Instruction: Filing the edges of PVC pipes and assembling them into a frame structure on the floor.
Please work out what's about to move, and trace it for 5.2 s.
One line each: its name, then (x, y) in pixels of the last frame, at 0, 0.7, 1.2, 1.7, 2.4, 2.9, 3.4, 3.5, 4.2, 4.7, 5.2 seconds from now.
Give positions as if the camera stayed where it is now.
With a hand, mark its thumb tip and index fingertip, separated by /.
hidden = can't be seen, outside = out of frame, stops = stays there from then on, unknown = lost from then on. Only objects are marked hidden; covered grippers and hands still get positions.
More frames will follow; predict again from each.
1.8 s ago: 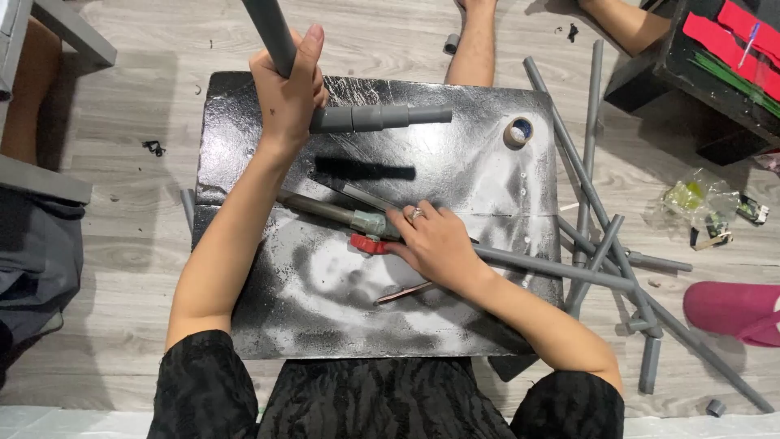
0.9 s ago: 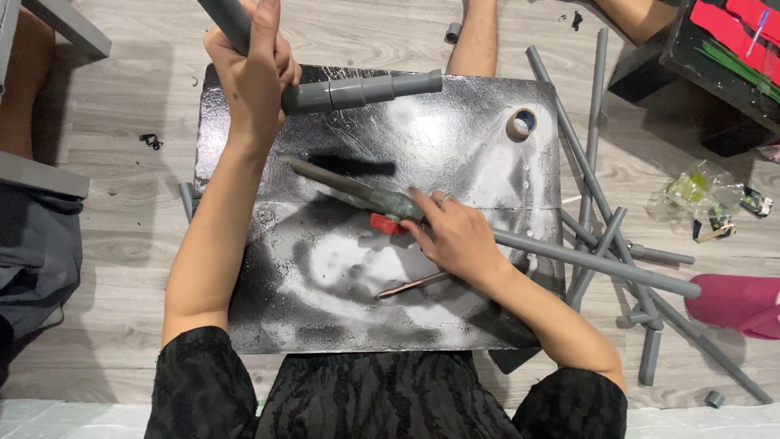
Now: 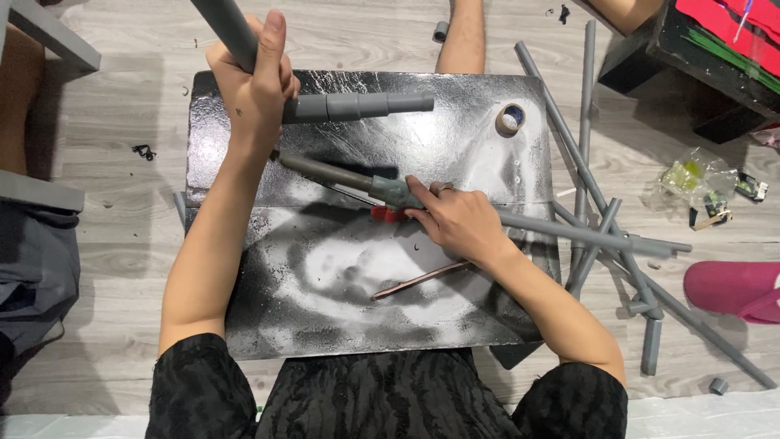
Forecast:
gray PVC pipe assembly with blue faucet: (243, 46) (264, 49) (268, 56) (261, 55) (254, 52) (256, 55) (253, 50) (253, 49) (251, 49) (234, 41) (280, 57)
pipe with red-handled valve: (391, 191) (391, 197) (395, 196) (403, 187) (409, 186) (394, 205) (384, 217) (380, 218) (441, 164) (574, 161) (506, 171)
long gray PVC pipe: (564, 230) (578, 222) (580, 218) (577, 227) (575, 214) (539, 205) (549, 193) (547, 190) (556, 185) hidden hidden
left hand: (276, 21)/(278, 58) (296, 31)/(299, 57) (304, 38)/(301, 73) (293, 32)/(297, 66) (286, 28)/(292, 58) (291, 34)/(294, 69) (289, 33)/(291, 73) (287, 29)/(290, 72) (285, 30)/(287, 68) (263, 20)/(271, 56) (321, 51)/(316, 81)
right hand: (412, 208)/(414, 173) (416, 207)/(411, 174) (412, 207)/(414, 169) (419, 202)/(417, 160) (427, 199)/(434, 172) (419, 209)/(414, 183) (405, 224)/(393, 200) (401, 223)/(388, 199) (454, 184)/(456, 155) (613, 177)/(610, 142) (466, 166)/(476, 134)

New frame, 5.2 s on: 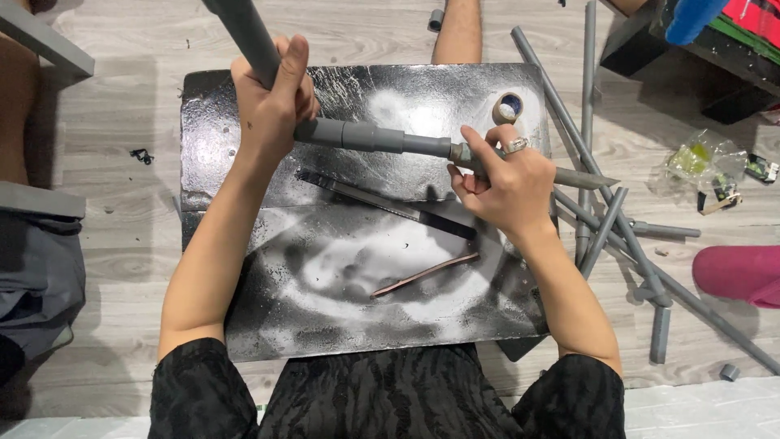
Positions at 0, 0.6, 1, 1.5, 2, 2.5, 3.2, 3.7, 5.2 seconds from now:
gray PVC pipe assembly with blue faucet: (260, 56) (293, 66) (305, 77) (266, 53) (265, 64) (262, 65) (216, 151) (198, 141) (206, 142)
pipe with red-handled valve: (497, 163) (493, 176) (483, 185) (477, 172) (474, 177) (480, 165) (432, 202) (431, 178) (436, 180)
left hand: (301, 48)/(298, 78) (334, 69)/(323, 106) (344, 81)/(331, 113) (297, 45)/(291, 91) (305, 62)/(290, 98) (302, 63)/(299, 102) (245, 149)/(260, 174) (224, 139)/(246, 169) (239, 135)/(255, 170)
right hand: (457, 159)/(465, 126) (455, 186)/(455, 152) (443, 189)/(445, 168) (458, 176)/(462, 138) (446, 180)/(449, 153) (448, 171)/(479, 108) (431, 193)/(415, 185) (420, 188)/(408, 149) (416, 190)/(407, 173)

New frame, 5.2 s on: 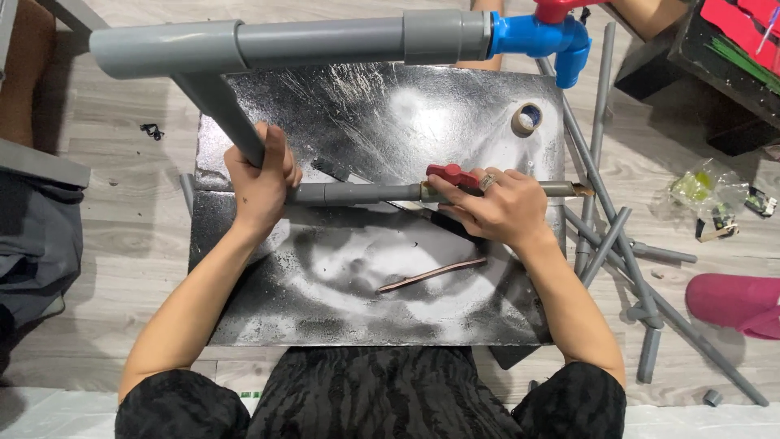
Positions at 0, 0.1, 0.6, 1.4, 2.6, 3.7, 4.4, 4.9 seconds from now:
gray PVC pipe assembly with blue faucet: (238, 128) (235, 129) (251, 126) (260, 37) (331, 84) (336, 85) (322, 75) (342, 97)
pipe with red-handled valve: (463, 189) (463, 190) (484, 169) (490, 177) (501, 161) (500, 159) (532, 117) (467, 6)
left hand: (272, 124)/(282, 162) (269, 126)/(280, 161) (299, 135)/(291, 161) (301, 10)/(301, 58) (377, 66)/(363, 63) (381, 75)/(375, 78) (297, 55)/(334, 93) (363, 110)/(333, 118)
right hand: (442, 197)/(434, 179) (442, 197)/(434, 179) (471, 177)/(494, 137) (470, 180)/(492, 155) (486, 177)/(507, 154) (487, 174)/(507, 143) (511, 137)/(543, 95) (503, 144)/(525, 108)

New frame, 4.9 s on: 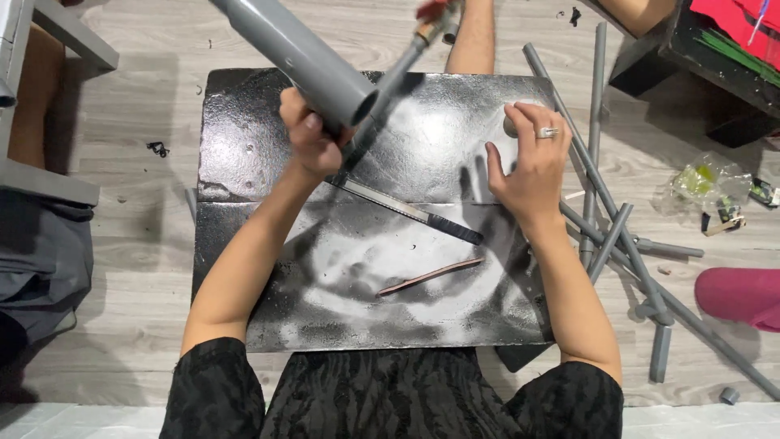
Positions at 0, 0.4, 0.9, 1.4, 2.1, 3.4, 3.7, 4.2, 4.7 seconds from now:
gray PVC pipe assembly with blue faucet: (327, 107) (315, 101) (317, 77) (335, 65) (340, 60) (297, 89) (223, 93) (177, 91) (159, 87)
pipe with red-handled valve: (439, 15) (305, 10) (266, 22) (231, 43) hidden (448, 85) (433, 130) (429, 164) (436, 163)
left hand: (350, 119)/(317, 127) (325, 112)/(337, 89) (342, 98)/(338, 65) (360, 81)/(359, 44) (353, 90)/(361, 81) (330, 98)/(302, 51) (261, 122)/(253, 118) (229, 121)/(212, 133) (214, 103)/(198, 122)
right hand: (490, 144)/(507, 108) (481, 150)/(491, 114) (479, 151)/(484, 120) (466, 160)/(469, 129) (464, 167)/(462, 134) (486, 146)/(504, 108) (513, 142)/(528, 98) (485, 166)/(504, 176) (508, 140)/(515, 172)

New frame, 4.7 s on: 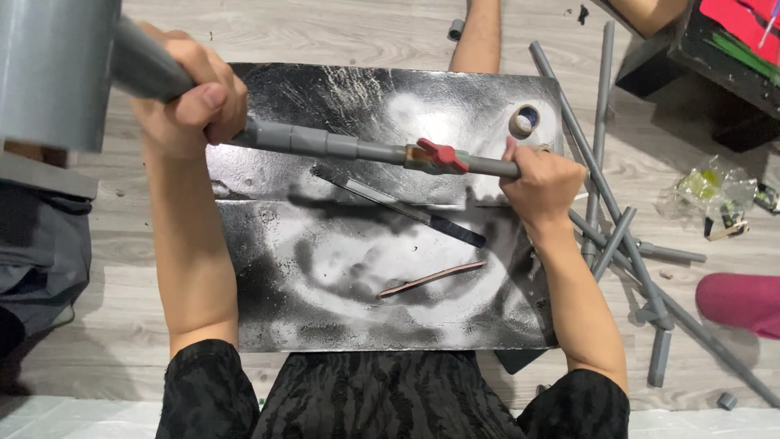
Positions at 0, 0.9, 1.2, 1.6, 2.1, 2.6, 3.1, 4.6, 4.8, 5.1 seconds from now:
gray PVC pipe assembly with blue faucet: (158, 73) (306, 95) (319, 69) (319, 92) (313, 92) (312, 92) (312, 91) hidden hidden hidden
pipe with red-handled valve: (440, 160) (498, 162) (491, 168) (486, 167) (484, 172) (484, 172) (483, 171) hidden hidden hidden
gray PVC pipe with tee fitting: (607, 254) (607, 254) (607, 254) (607, 254) (607, 254) (607, 254) (607, 254) (594, 267) (603, 272) (608, 273)
left hand: (215, 92)/(198, 111) (342, 97)/(343, 83) (340, 79)/(346, 73) (340, 103)/(316, 38) (335, 106)/(310, 46) stops
right hand: (515, 138)/(521, 171) (469, 168)/(503, 154) (465, 181)/(490, 159) (483, 176)/(482, 142) (498, 179)/(475, 164) (482, 171)/(489, 144) (474, 191)/(481, 144) (558, 301)/(575, 295) (567, 304)/(574, 300) (626, 310)/(623, 316)

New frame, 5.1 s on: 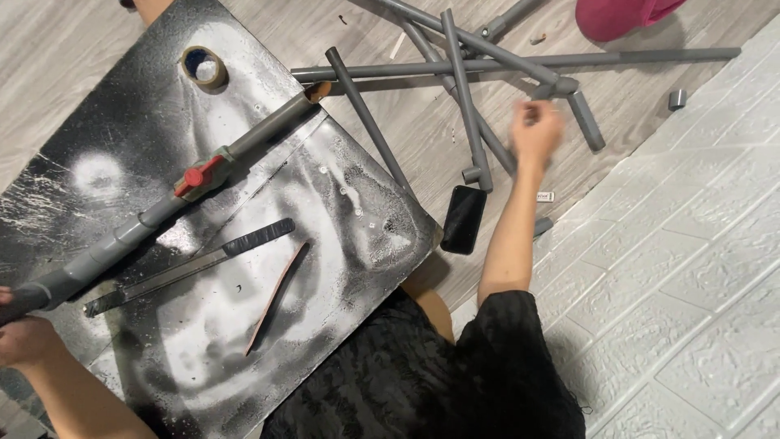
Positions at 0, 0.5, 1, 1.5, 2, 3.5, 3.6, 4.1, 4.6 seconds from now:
gray PVC pipe assembly with blue faucet: hidden (27, 301) outside outside outside outside outside (41, 236) (39, 249)
pipe with red-handled valve: hidden (204, 179) (245, 198) hidden hidden outside outside outside outside
short gray PVC pipe piece: (586, 121) (565, 139) (601, 70) (310, 80) (210, 186) (184, 225) (188, 222) (189, 228) (193, 220)
right hand: (520, 101)/(524, 108) (544, 122)/(565, 88) (597, 54)/(620, 45) (314, 56)/(337, 11) (237, 157)/(243, 120) (236, 212)/(208, 193) (238, 210)/(212, 190) (236, 212)/(197, 192) (238, 211)/(195, 178)

